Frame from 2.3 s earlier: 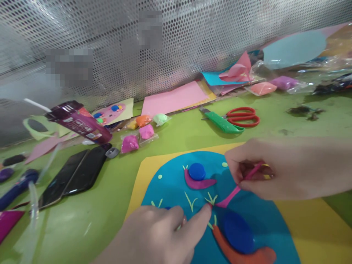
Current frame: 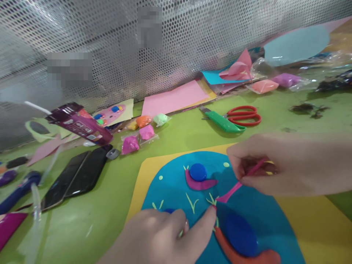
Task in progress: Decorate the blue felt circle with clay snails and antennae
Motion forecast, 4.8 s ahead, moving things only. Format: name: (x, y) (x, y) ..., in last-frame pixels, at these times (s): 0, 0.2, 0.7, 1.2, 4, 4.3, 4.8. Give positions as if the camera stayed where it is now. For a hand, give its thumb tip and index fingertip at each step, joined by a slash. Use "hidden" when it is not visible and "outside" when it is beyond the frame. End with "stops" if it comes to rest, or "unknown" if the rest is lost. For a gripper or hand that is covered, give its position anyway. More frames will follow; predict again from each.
pink plastic sculpting tool: (238, 186) (238, 183) (238, 185) (240, 181) (224, 191) (222, 198) (220, 196)
right hand: (245, 180)/(251, 181) (244, 176)/(249, 178) (246, 176)/(250, 179) (244, 172)/(251, 174) (237, 197)/(233, 207) (238, 209)/(230, 212) (238, 203)/(228, 207)

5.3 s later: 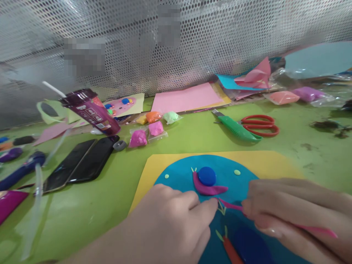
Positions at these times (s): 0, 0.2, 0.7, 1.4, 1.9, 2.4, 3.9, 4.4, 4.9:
pink plastic sculpting tool: (240, 209) (240, 209) (241, 210) (240, 210) (242, 211) (245, 213) (255, 203) (251, 200) (248, 198)
left hand: (207, 212)/(214, 206) (208, 212)/(213, 205) (205, 213)/(215, 204) (205, 213)/(215, 204) (206, 215)/(213, 206) (206, 216)/(212, 205) (207, 216)/(220, 201) (205, 216)/(218, 201) (199, 215)/(216, 204)
right hand: (267, 224)/(253, 225) (269, 224)/(256, 228) (266, 225)/(251, 228) (262, 223)/(250, 227) (267, 224)/(248, 226) (271, 227)/(254, 231) (265, 194)/(266, 210) unknown

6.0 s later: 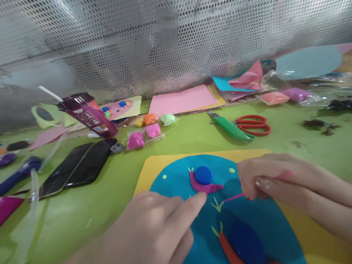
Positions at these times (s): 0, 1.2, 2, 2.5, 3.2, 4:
left hand: (185, 216)/(211, 197) (185, 218)/(208, 198) (182, 219)/(206, 200) stops

